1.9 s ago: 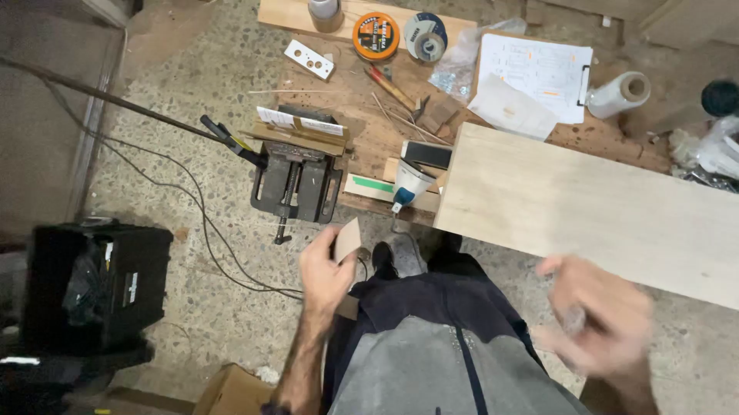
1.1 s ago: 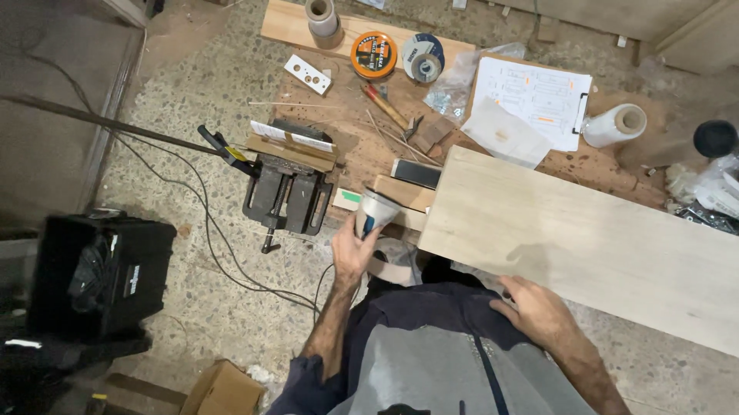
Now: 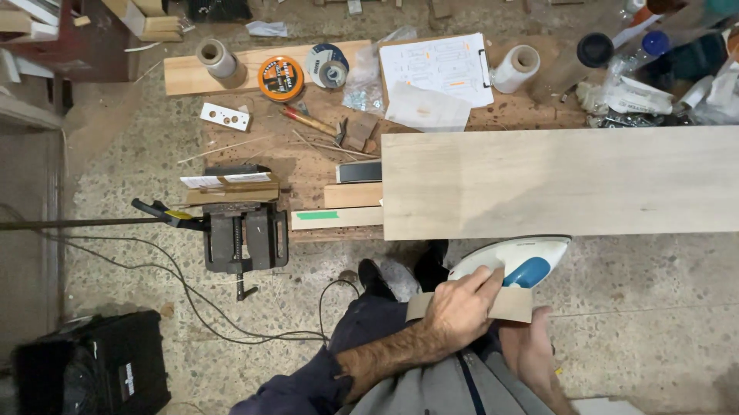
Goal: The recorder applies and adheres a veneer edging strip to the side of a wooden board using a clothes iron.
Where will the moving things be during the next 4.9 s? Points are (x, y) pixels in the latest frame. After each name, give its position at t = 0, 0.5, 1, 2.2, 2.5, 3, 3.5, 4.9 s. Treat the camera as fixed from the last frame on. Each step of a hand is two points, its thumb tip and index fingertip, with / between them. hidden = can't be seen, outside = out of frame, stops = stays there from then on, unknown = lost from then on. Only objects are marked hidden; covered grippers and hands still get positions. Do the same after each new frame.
white and blue clothes iron: (514, 261) (394, 242) (449, 269) outside outside outside outside outside
beige veneer edging strip: (503, 304) (391, 280) (440, 310) outside outside (470, 345) outside outside
left hand: (492, 309)/(501, 269) (395, 290)/(379, 258) (425, 318)/(433, 285) outside outside (465, 338)/(488, 346) outside outside
right hand: (547, 303)/(503, 281) (426, 311)/(401, 267) (446, 317)/(439, 289) outside outside outside outside outside

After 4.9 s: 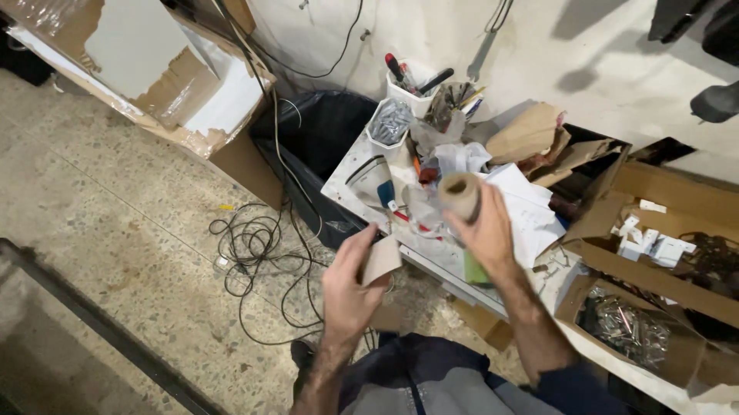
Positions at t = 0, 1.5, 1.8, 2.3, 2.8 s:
beige veneer edging strip: (380, 261) outside outside outside outside
left hand: (398, 273)/(380, 227) outside outside outside outside
right hand: (444, 215)/(474, 177) outside outside outside outside

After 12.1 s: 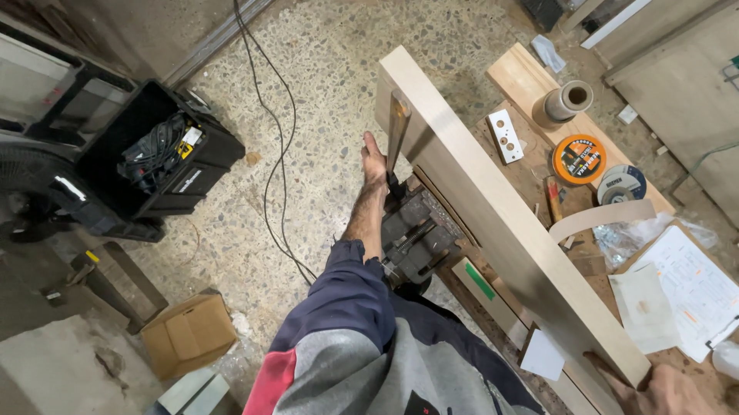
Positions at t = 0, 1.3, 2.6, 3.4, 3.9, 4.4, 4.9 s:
long pale wooden board: (508, 225) (494, 203) (493, 203) (495, 217) (511, 230) (575, 290) (578, 291)
long bar clamp with black and yellow handle: (393, 167) (400, 181) (383, 174) (392, 185) (383, 180) (364, 174) (360, 166)
left hand: (366, 132)/(373, 144) (377, 128)/(369, 145) (374, 131)/(377, 139) (372, 120)/(380, 137) (366, 117)/(377, 139) (359, 125)/(366, 140) (349, 111)/(357, 132)
right hand: (634, 380)/(682, 378) (584, 352)/(636, 362) (582, 351)/(636, 365) (587, 349)/(638, 368) (592, 349)/(641, 363) (619, 369)/(690, 369) (726, 381)/outside

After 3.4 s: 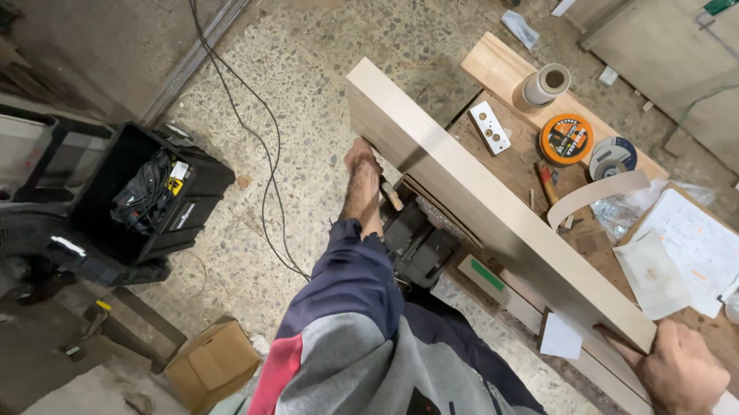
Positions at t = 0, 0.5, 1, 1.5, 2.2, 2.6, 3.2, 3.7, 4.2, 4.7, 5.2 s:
beige veneer edging strip: (595, 191) (595, 191) (595, 191) (595, 191) (612, 197) outside outside outside outside outside outside
long pale wooden board: (497, 213) (515, 225) (588, 282) (592, 282) (734, 309) stops
long bar clamp with black and yellow handle: (389, 193) (380, 189) (361, 185) (357, 178) (403, 198) stops
left hand: (359, 134)/(369, 149) (352, 133)/(367, 151) (346, 139)/(356, 152) (335, 128)/(346, 146) (440, 291)/(442, 284) outside outside outside outside outside outside
right hand: (608, 332)/(661, 345) (613, 333)/(664, 341) (643, 355)/(713, 347) outside (675, 194)/(677, 181) outside outside outside outside outside outside

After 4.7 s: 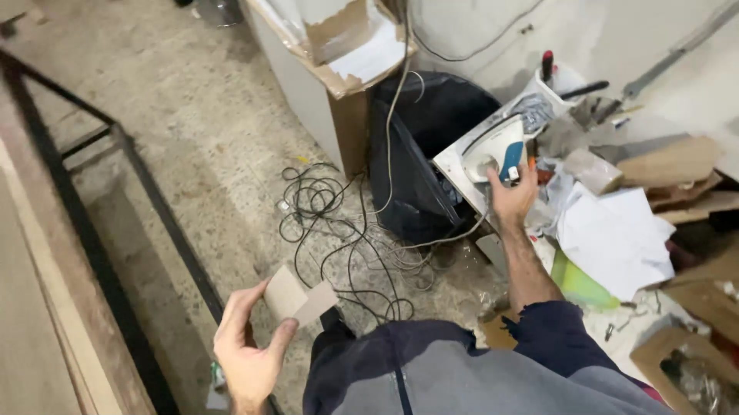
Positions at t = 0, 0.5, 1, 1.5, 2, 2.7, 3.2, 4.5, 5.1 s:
white and blue clothes iron: (497, 152) (417, 288) outside outside outside outside outside outside hidden
beige veneer edging strip: (292, 296) outside outside outside outside outside outside outside outside
left hand: (297, 323)/(271, 287) outside outside outside outside outside outside outside outside
right hand: (489, 171)/(511, 169) (425, 298)/(425, 295) outside outside outside outside outside outside outside

